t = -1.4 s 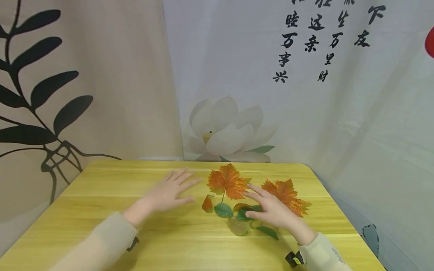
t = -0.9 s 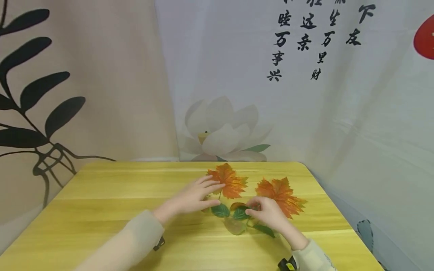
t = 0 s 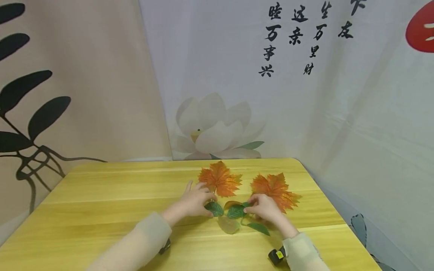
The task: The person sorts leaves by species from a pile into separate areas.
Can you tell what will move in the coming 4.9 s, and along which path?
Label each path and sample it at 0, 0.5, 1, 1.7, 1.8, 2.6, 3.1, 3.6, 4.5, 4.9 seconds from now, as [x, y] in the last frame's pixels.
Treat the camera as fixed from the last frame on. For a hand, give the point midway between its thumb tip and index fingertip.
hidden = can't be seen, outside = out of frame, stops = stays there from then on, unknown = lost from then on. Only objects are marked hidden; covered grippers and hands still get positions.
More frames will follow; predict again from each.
broad green leaf: [215, 209] [213, 208] [212, 201] [214, 193] [215, 193] [217, 193] [215, 190] [210, 190] [169, 178] [145, 171]
left hand: [211, 209] [208, 209] [209, 203] [212, 194] [212, 194] [213, 194] [211, 184] [207, 186] [165, 174] [141, 167]

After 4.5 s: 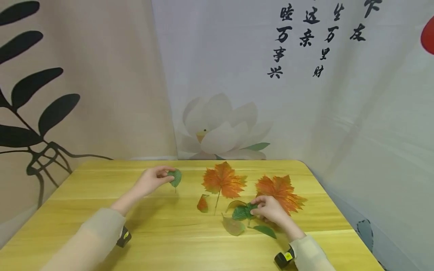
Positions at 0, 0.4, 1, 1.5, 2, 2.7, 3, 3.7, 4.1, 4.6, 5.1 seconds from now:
broad green leaf: [175, 178] [152, 170] [146, 162] [153, 162] [155, 176] [156, 180] [156, 180] [156, 180] [155, 180] [155, 180] [155, 174]
small pointed green leaf: [251, 209] [251, 209] [250, 209] [251, 209] [257, 217] [256, 216] [255, 216] [256, 216] [257, 212] [257, 199] [224, 173]
left hand: [171, 174] [148, 166] [143, 158] [150, 159] [152, 173] [155, 178] [155, 179] [154, 180] [153, 180] [153, 180] [155, 173]
right hand: [246, 207] [246, 207] [246, 207] [246, 208] [251, 214] [251, 214] [250, 213] [251, 215] [252, 211] [251, 198] [219, 172]

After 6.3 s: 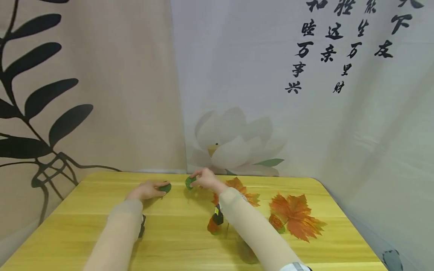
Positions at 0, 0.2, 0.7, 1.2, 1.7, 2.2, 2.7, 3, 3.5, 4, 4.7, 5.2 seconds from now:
small pointed green leaf: [190, 182] [186, 184] [179, 189] [179, 188] stops
left hand: [165, 188] [164, 188] [163, 188] [163, 188] [163, 186] [161, 183] [168, 177] [191, 184] [234, 205] [252, 231] stops
right hand: [186, 182] [182, 184] [175, 188] [175, 188] [175, 184] [183, 178] [208, 183] [230, 197] [260, 224] [272, 250] [274, 255] [270, 250]

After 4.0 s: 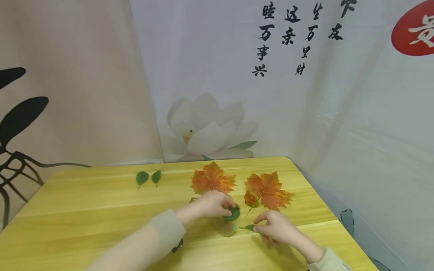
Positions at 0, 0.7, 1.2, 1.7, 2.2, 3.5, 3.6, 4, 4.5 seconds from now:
round green leaf: [233, 214] [233, 213] [232, 213] [231, 214] [232, 213] [232, 201] [230, 198] [223, 192] [213, 183]
left hand: [229, 211] [231, 212] [230, 213] [230, 214] [230, 214] [230, 198] [229, 196] [221, 189] [211, 180]

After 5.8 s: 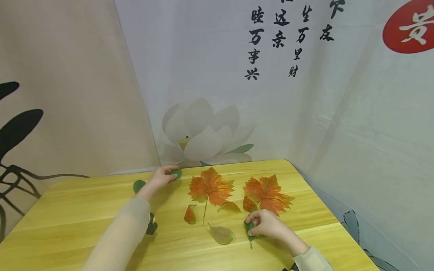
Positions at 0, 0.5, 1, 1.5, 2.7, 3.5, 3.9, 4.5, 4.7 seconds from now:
round green leaf: [176, 174] [171, 180] [172, 183] [171, 184] [170, 182] stops
narrow green leaf: [249, 230] [249, 228] [245, 224] [213, 177] [183, 177] stops
left hand: [174, 171] [170, 178] [169, 182] [169, 184] [168, 183] [168, 180] stops
right hand: [243, 229] [242, 229] [238, 223] [206, 177] [178, 176] stops

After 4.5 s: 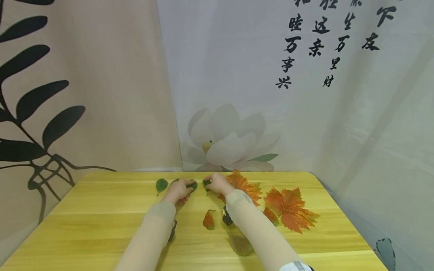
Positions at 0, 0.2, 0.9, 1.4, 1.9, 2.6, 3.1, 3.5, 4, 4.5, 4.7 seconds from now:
small red-orange leaf: [209, 221] [209, 221] [209, 221] [209, 221] [209, 221] [208, 220] [212, 217] [214, 208] [211, 215] [209, 212] [209, 211]
orange leaf with pale underside: [240, 245] [240, 245] [240, 245] [240, 245] [240, 245] [240, 241] [241, 229] [241, 222] [239, 229] [236, 235] [236, 236]
left hand: [190, 185] [190, 183] [192, 182] [206, 195] [212, 211] [207, 215] [206, 217] [211, 208] stops
right hand: [200, 183] [200, 182] [212, 177] [237, 197] [250, 229] [244, 244] [242, 230] [240, 219] [235, 223] [233, 231] [233, 232]

